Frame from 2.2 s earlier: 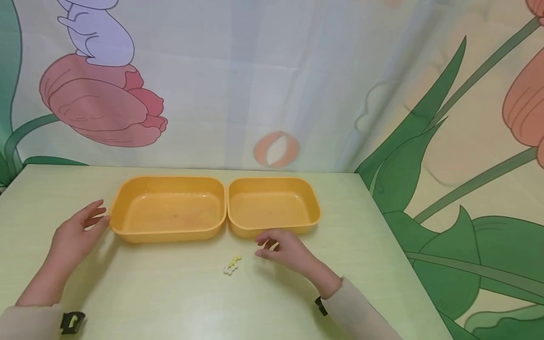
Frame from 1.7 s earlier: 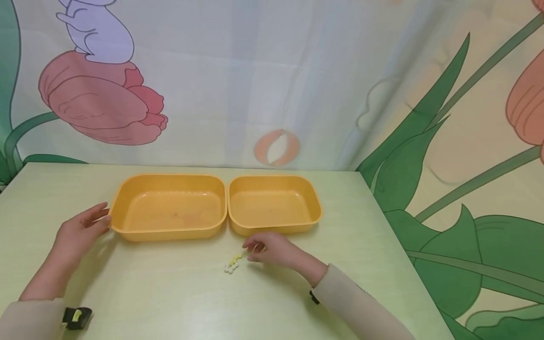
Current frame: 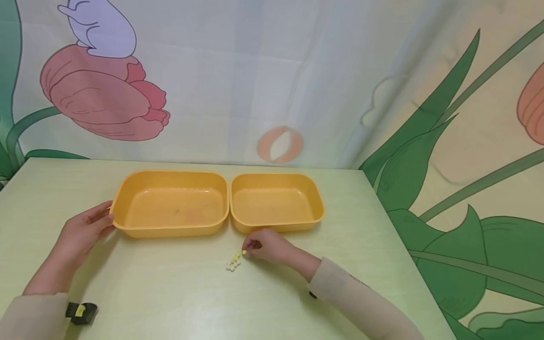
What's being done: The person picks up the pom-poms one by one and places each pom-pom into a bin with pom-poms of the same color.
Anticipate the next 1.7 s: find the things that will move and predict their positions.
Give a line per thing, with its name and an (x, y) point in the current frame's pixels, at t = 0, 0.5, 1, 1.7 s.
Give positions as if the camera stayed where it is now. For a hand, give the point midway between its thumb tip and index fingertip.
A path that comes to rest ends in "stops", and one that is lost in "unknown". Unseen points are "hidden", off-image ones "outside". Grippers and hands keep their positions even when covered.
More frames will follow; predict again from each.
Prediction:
yellow pom-pom: (244, 252) (248, 244) (250, 232) (255, 196)
right hand: (247, 247) (251, 241) (253, 229) (258, 196)

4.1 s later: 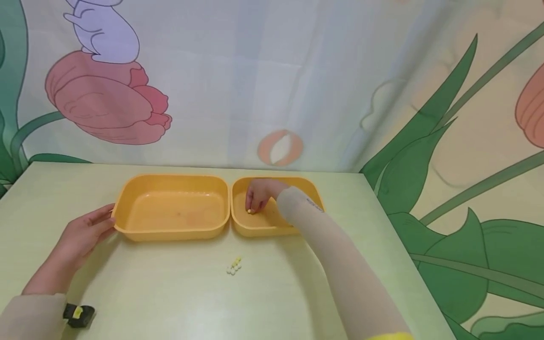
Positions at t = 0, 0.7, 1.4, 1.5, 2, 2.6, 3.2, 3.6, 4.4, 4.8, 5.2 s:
right hand: (253, 208) (255, 192) (260, 182) (261, 183) (262, 211) (251, 241) (246, 250) (243, 251) (244, 252) (246, 250) (251, 247)

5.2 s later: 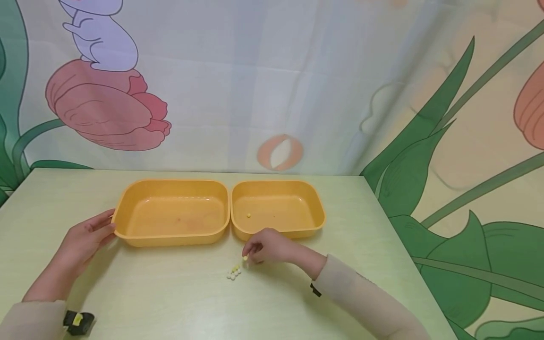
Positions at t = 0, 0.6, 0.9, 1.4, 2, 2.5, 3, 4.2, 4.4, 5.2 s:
yellow pom-pom: (245, 258) (252, 242) (254, 237) (261, 218) (266, 202) (267, 200) (266, 205) (262, 214) stops
right hand: (250, 251) (255, 238) (256, 234) (263, 216) (268, 200) (269, 199) (268, 203) (264, 212) (265, 211) (271, 198)

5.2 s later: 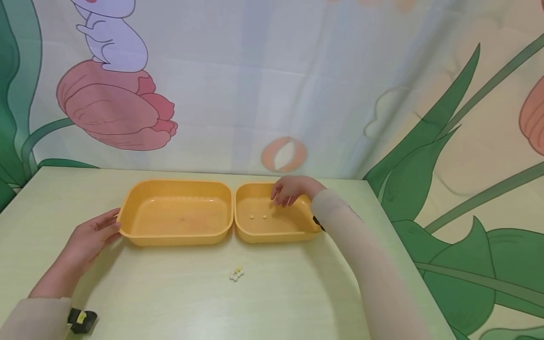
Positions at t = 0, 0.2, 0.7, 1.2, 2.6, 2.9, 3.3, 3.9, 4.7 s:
white pom-pom: (238, 275) (238, 275) (238, 275) (238, 275) (238, 275) (238, 275) (239, 275) (243, 269) (243, 260)
right hand: (274, 200) (277, 196) (279, 188) (268, 215) (247, 265) (247, 264) (247, 266) (247, 263) (248, 255)

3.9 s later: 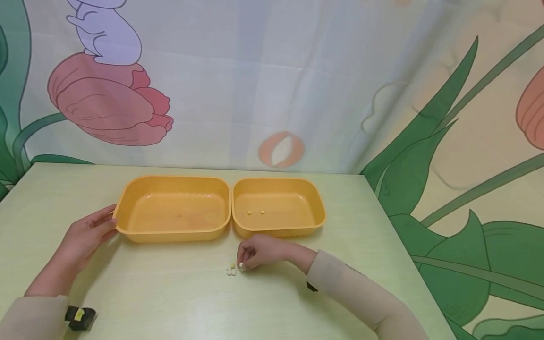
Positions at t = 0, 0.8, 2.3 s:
white pom-pom: (241, 264) (241, 255) (201, 188)
right hand: (245, 259) (246, 250) (207, 190)

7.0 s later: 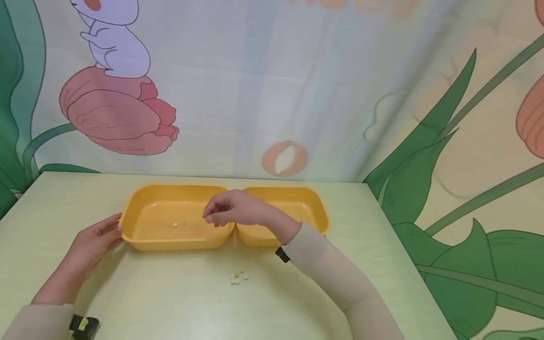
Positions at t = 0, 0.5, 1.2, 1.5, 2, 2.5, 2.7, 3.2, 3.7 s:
white pom-pom: (246, 278) (246, 278) (246, 278) (246, 278) (246, 278) (246, 277) (245, 277) (247, 270) (241, 249)
right hand: (212, 216) (231, 229) (247, 254) (249, 264) (251, 268) (249, 271) (249, 271) (251, 264) (245, 245)

